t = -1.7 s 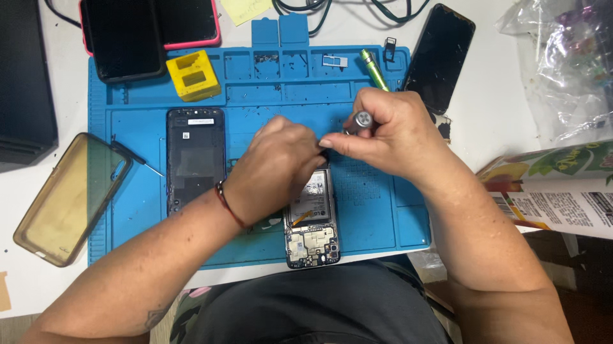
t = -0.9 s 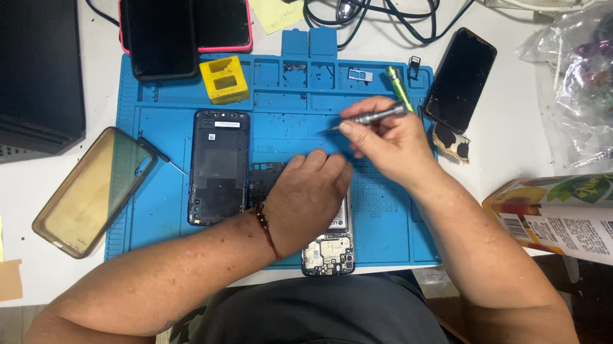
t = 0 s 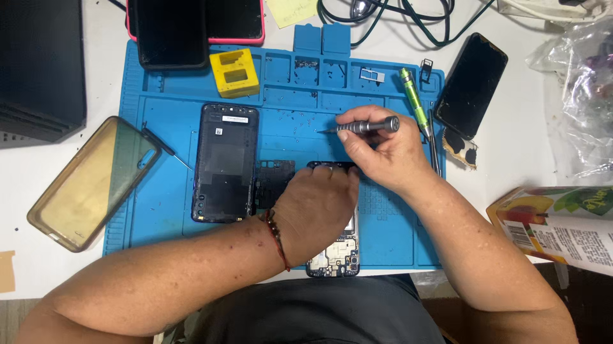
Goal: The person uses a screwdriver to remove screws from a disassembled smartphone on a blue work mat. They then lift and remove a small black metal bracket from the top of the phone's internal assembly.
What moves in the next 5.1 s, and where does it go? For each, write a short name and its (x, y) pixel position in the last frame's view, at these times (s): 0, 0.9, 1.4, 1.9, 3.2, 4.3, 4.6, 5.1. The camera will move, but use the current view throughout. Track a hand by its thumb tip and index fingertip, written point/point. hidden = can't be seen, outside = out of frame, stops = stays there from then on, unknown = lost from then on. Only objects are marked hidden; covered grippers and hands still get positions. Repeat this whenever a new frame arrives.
silver precision screwdriver: (362, 126) (376, 128) (384, 126) (377, 145) (404, 161) (391, 167) stops
left hand: (342, 202)/(346, 187) (315, 147)/(317, 128) (327, 138)/(330, 135) (324, 145)/(322, 143) (335, 184)/(339, 184) (334, 188)/(336, 188) (335, 188)/(336, 188) (342, 174)/(353, 178)
right hand: (341, 132)/(341, 120) (354, 135)/(353, 122) (361, 133)/(361, 121) (350, 145)/(351, 136) (385, 174)/(381, 165) (376, 178)/(370, 172) (375, 178)/(369, 173) (372, 174)/(373, 171)

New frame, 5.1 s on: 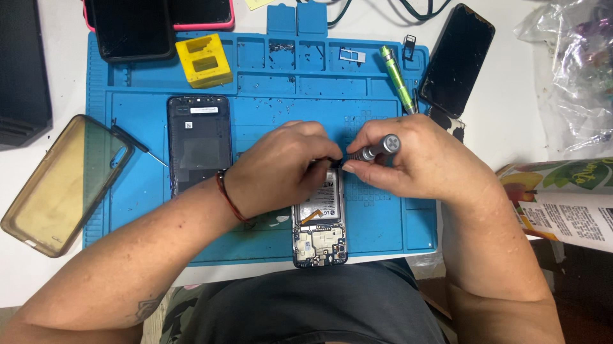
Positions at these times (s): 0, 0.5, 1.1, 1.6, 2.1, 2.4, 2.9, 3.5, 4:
left hand: (324, 162)/(336, 165) (346, 166)/(350, 151) (362, 184)/(363, 158) (361, 175)/(354, 169) (360, 173)/(349, 171) (360, 165)/(338, 164) (354, 170)/(336, 167) (355, 167)/(343, 168) (335, 158)/(349, 159)
right hand: (353, 160)/(354, 157) (329, 149)/(364, 157) (349, 184)/(364, 156) (355, 173)/(355, 157) (357, 170)/(351, 158) (337, 174)/(368, 150) (340, 180)/(363, 154) (352, 180)/(354, 151) (332, 153)/(378, 154)

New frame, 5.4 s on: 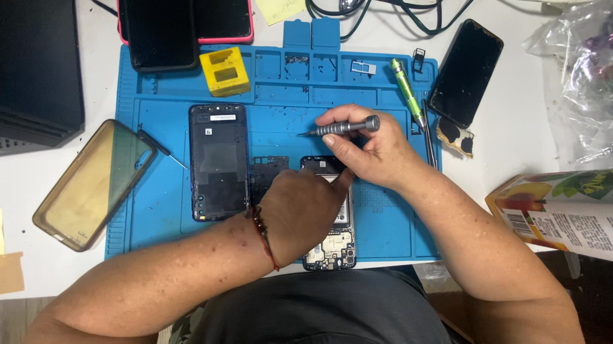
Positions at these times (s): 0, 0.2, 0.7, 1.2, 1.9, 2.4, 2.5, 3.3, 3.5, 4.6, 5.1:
silver precision screwdriver: (342, 127) (336, 131) (330, 135) (329, 136) (353, 128) (360, 126) (360, 126) (360, 128) (361, 132) (358, 142) (359, 141)
left hand: (323, 199)/(343, 177) (319, 204)/(332, 183) (323, 211)/(326, 203) (318, 213)/(329, 180) (304, 217)/(315, 177) (297, 218)/(312, 176) (298, 216)/(311, 176) (302, 212)/(312, 175) (304, 207)/(312, 176) (300, 169)/(318, 158) (297, 165)/(316, 159)
right hand: (327, 132)/(321, 119) (319, 137)/(314, 123) (316, 143)/(310, 128) (316, 143)/(310, 128) (339, 136)/(329, 131) (352, 132)/(338, 131) (350, 132)/(337, 131) (349, 135)/(338, 132) (346, 143)/(338, 138) (344, 152)/(334, 143) (344, 149)/(334, 142)

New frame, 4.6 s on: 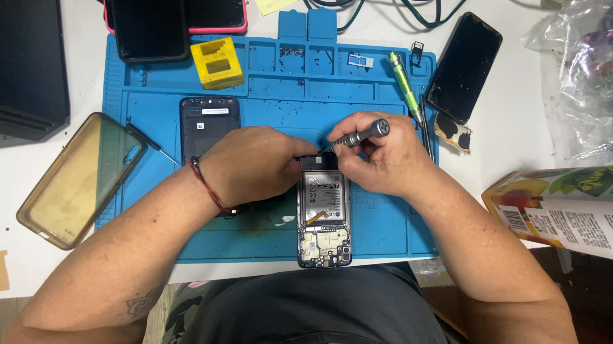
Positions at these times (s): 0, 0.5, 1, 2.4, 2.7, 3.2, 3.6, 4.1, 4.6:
silver precision screwdriver: (355, 138) (357, 136) (356, 138) (338, 131) (344, 129) (357, 106) (334, 116) (326, 118) (324, 121)
left hand: (295, 166)/(314, 154) (293, 161)/(312, 154) (295, 161)/(305, 160) (344, 140)/(343, 135) (329, 135)/(345, 125) (314, 174)/(313, 170) (300, 186)/(312, 157) (293, 201)/(307, 168) (288, 205)/(305, 169)
right hand: (341, 148)/(331, 139) (341, 145)/(331, 137) (339, 147)/(330, 139) (323, 147)/(340, 139) (324, 142)/(353, 142) (340, 110)/(335, 99) (317, 121)/(318, 104) (312, 126)/(308, 110) (312, 129)/(307, 113)

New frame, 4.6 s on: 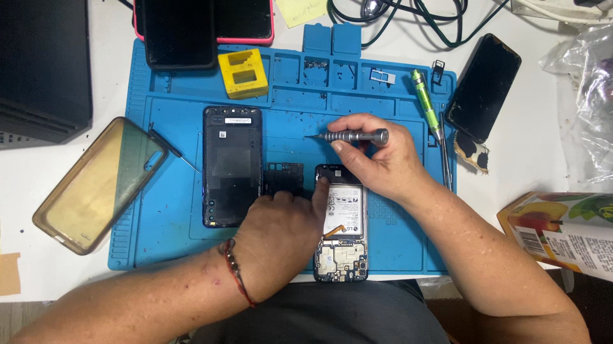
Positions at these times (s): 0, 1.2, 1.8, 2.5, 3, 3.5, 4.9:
silver precision screwdriver: (349, 136) (370, 164) (377, 167) (374, 174) (373, 176) (371, 185) (370, 186)
left hand: (305, 216)/(324, 181) (304, 213)/(319, 179) (313, 195)/(312, 180) (313, 183)/(325, 171) (311, 184)/(319, 175) (313, 187)/(314, 180) (311, 190)/(314, 177)
right hand: (336, 143)/(331, 126) (352, 173)/(345, 165) (355, 176)/(349, 168) (356, 182)/(353, 176) (354, 185)/(352, 179) (348, 191)/(345, 187) (349, 192)/(338, 185)

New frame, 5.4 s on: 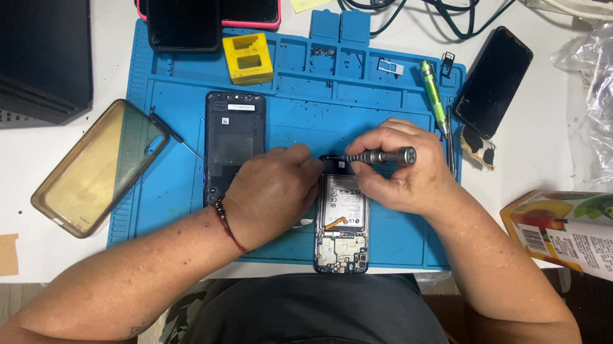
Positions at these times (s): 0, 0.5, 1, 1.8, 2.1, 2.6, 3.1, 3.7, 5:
silver precision screwdriver: (374, 156) (369, 159) (360, 151) (363, 163) (349, 161) (348, 149) (355, 136) (345, 151) (364, 108)
left hand: (312, 180)/(315, 170) (316, 186)/(318, 176) (319, 171)/(323, 160) (350, 165)/(358, 163) (351, 169)/(344, 157) (339, 169)/(337, 141) (337, 164)/(345, 143) (339, 165)/(339, 154) (312, 187)/(318, 176)
right hand: (354, 163)/(351, 152) (349, 165)/(345, 156) (341, 158)/(341, 146) (346, 167)/(341, 141) (328, 166)/(348, 153) (325, 163)/(341, 144) (335, 157)/(343, 140) (325, 164)/(342, 151) (341, 116)/(341, 102)

